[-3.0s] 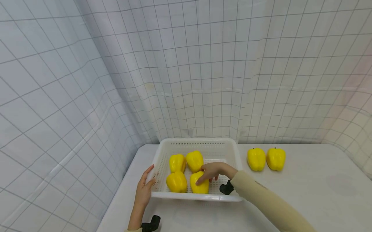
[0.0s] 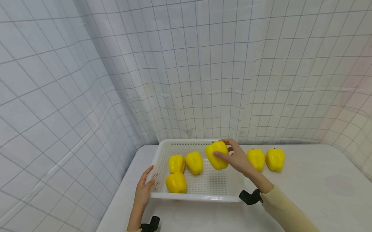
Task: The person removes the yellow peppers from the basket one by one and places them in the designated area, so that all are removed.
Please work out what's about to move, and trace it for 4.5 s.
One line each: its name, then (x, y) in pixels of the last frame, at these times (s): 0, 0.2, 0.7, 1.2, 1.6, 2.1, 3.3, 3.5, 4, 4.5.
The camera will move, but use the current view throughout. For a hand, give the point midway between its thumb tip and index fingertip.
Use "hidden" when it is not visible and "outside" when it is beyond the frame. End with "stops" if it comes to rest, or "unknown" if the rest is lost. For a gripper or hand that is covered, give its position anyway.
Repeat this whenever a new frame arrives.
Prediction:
yellow bell pepper: (217, 155) (224, 154) (242, 150) (264, 148) (280, 149) (293, 150) (296, 160) stops
right hand: (211, 148) (217, 146) (237, 142) (260, 140) (277, 141) (292, 144) (296, 154) (298, 154) (299, 155) (301, 155)

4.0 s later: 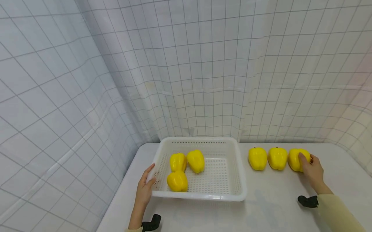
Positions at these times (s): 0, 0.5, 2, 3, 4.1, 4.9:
right hand: (302, 155) (304, 155) (240, 153) (201, 151) (188, 156) (188, 157)

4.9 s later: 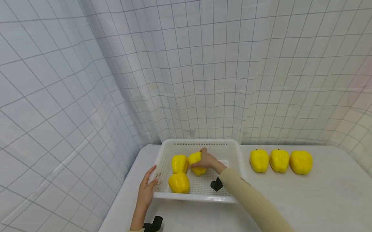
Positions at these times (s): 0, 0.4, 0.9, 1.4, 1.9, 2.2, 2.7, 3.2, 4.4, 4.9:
yellow bell pepper: (198, 164) (199, 166) (200, 169) (199, 168) (199, 161) (198, 159) (198, 157) (204, 155) (252, 165) (263, 176)
right hand: (190, 159) (191, 161) (192, 165) (191, 163) (192, 156) (190, 154) (190, 151) (197, 148) (246, 157) (258, 169)

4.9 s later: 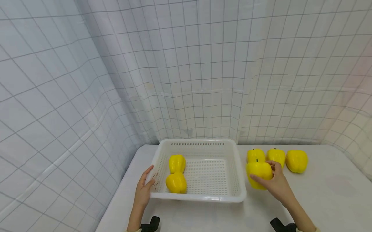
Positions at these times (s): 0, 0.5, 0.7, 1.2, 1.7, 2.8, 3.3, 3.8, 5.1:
yellow bell pepper: (259, 175) (263, 182) stops
right hand: (255, 168) (257, 175) (258, 176) (258, 177) (258, 176) (261, 173) (258, 167) (245, 168) (206, 168)

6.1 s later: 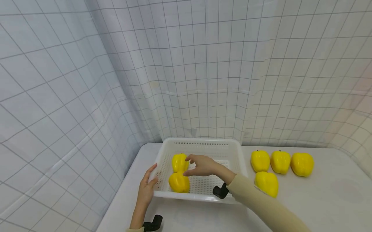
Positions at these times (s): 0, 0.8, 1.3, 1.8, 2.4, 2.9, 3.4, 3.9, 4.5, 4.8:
right hand: (179, 168) (174, 176) (173, 178) (173, 180) (175, 180) (173, 181) (169, 182) (174, 182) stops

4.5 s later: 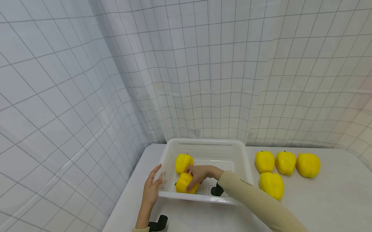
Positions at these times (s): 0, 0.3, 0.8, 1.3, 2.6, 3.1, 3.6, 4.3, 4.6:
yellow bell pepper: (187, 184) (187, 184) (191, 183) (193, 179) (199, 160) (211, 157) (237, 157) (281, 164) (294, 169)
right hand: (180, 182) (179, 182) (184, 182) (186, 177) (191, 157) (204, 153) (230, 153) (274, 159) (287, 164)

